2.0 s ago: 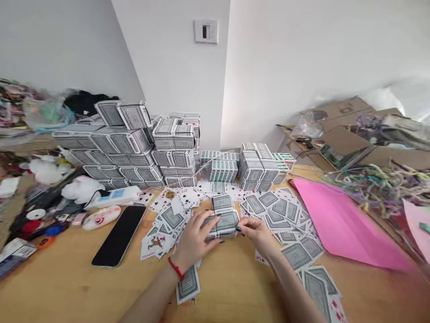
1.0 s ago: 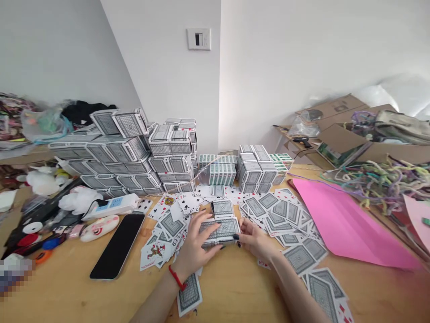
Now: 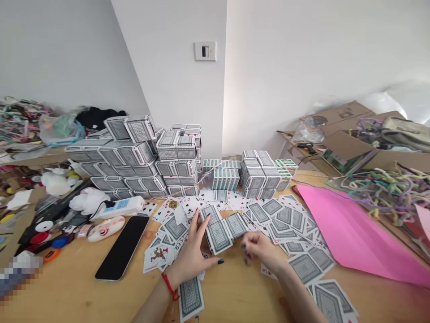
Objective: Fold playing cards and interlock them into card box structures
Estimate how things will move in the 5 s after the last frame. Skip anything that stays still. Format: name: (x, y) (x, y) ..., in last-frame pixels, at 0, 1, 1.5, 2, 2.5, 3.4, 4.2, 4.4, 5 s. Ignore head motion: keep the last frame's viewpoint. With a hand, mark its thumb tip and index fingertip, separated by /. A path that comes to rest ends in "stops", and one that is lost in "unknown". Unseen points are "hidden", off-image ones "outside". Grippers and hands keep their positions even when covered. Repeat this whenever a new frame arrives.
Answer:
L-shaped playing card box structure: (221, 231) (219, 241) (213, 246) (215, 251) (212, 253) (208, 251) (208, 250) (209, 249) (212, 250)
left hand: (214, 256)/(210, 218) (200, 227)/(198, 210) (211, 226)/(206, 217) (216, 231)/(219, 227) (211, 225)/(211, 228) (205, 222)/(206, 225) stops
right hand: (241, 244)/(248, 257) (226, 251)/(227, 222) (235, 241)/(229, 224) (229, 243)/(223, 224) (226, 243)/(221, 227) (226, 239)/(216, 224) (225, 238)/(216, 222) (225, 237)/(216, 221) (223, 237)/(217, 217)

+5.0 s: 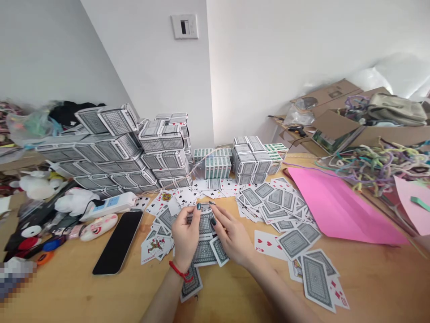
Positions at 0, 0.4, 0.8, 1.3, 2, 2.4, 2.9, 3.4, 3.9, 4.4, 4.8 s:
L-shaped playing card box structure: (206, 236) (206, 236) (208, 228) (207, 225) (205, 222) stops
left hand: (197, 210)/(199, 212) (196, 208)/(198, 212) (201, 218)/(188, 199) (203, 223)/(189, 209) (197, 217)/(188, 205) (195, 216)/(188, 206) (191, 218)/(189, 206) (192, 218)/(189, 206) (193, 218)/(190, 207) (193, 219)/(190, 207) (188, 221)/(190, 207)
right hand: (216, 223)/(209, 205) (214, 231)/(212, 205) (219, 228)/(219, 204) (220, 226)/(215, 212) (220, 225)/(215, 213) (221, 224)/(216, 213) (222, 224)/(216, 211) stops

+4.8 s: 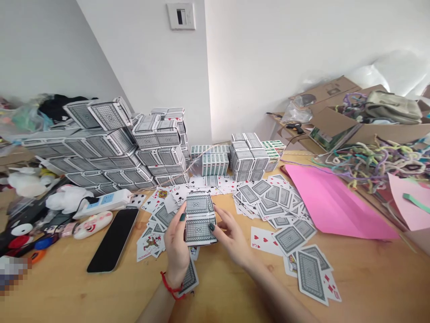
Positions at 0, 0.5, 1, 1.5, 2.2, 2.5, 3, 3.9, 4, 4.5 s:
L-shaped playing card box structure: (200, 219) (210, 227) (217, 230) (211, 230) (210, 235) (210, 235) (208, 236) (205, 236) stops
left hand: (183, 219)/(186, 204) (195, 217)/(194, 189) unknown
right hand: (214, 226)/(213, 206) (226, 215)/(214, 210) (235, 225)/(227, 196) (225, 228)/(225, 201) (222, 232)/(220, 204) (221, 232)/(220, 204) (218, 233)/(218, 215) (216, 233)/(216, 209) (216, 233)/(215, 209) (214, 235)/(219, 206)

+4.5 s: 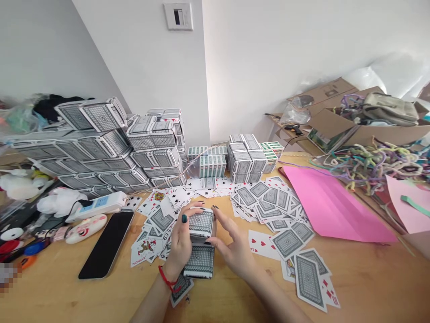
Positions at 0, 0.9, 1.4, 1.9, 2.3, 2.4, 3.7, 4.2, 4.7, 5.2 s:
L-shaped playing card box structure: (200, 242) (194, 242) (209, 222) (208, 218) (208, 219) (209, 219) (214, 236) (208, 242) (212, 241) (210, 233)
left hand: (186, 218)/(201, 214) (165, 208)/(181, 206) (192, 217)/(198, 205) (209, 232)/(213, 211) (212, 238)/(212, 211) (212, 238)/(208, 210) (210, 247)/(197, 211) (193, 229)/(190, 214) (198, 236)/(198, 212) (206, 235)/(209, 211)
right hand: (210, 240)/(215, 209) (219, 219)/(212, 210) (227, 215)/(226, 204) (222, 224)/(217, 206) (222, 223)/(218, 206) (223, 221)/(221, 203) (221, 233)/(231, 201) (216, 241)/(223, 205) (217, 239)/(224, 207) (222, 222)/(226, 201)

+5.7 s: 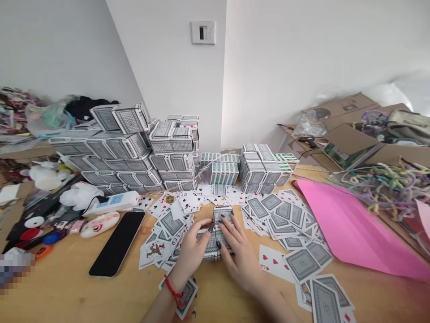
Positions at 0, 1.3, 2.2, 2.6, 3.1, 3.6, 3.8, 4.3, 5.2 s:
left hand: (208, 231)/(211, 221) (208, 208)/(209, 205) (225, 229)/(226, 218) (201, 208)/(208, 202) (218, 207)/(219, 215) (220, 205)/(221, 211) (220, 203)/(221, 209) (216, 210)/(218, 218) (217, 207)/(218, 220)
right hand: (223, 245)/(220, 222) (249, 226)/(245, 220) (224, 213)/(223, 199) (241, 213)/(243, 218) (229, 214)/(226, 217) (231, 214)/(229, 213) (233, 209)/(229, 209) (223, 228)/(224, 230) (208, 265)/(201, 247)

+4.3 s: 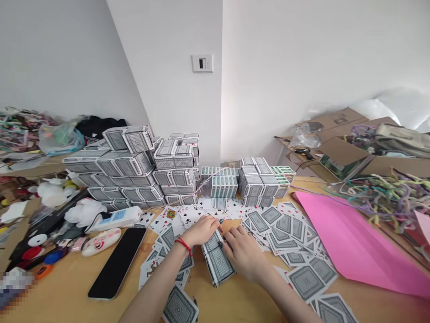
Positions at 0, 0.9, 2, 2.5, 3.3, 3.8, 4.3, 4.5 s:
left hand: (217, 223)/(219, 232) (218, 221)/(219, 234) (228, 214)/(238, 213) (200, 239)/(203, 226) (220, 285)/(217, 231) (218, 278)/(206, 226) (219, 279)/(216, 241) (219, 279)/(216, 245)
right hand: (223, 242)/(225, 244) (210, 283)/(203, 263) (211, 291)/(206, 263) (225, 283)/(224, 240) (238, 274)/(232, 234) (239, 247)/(239, 227) (238, 247)/(234, 233) (238, 247)/(234, 236)

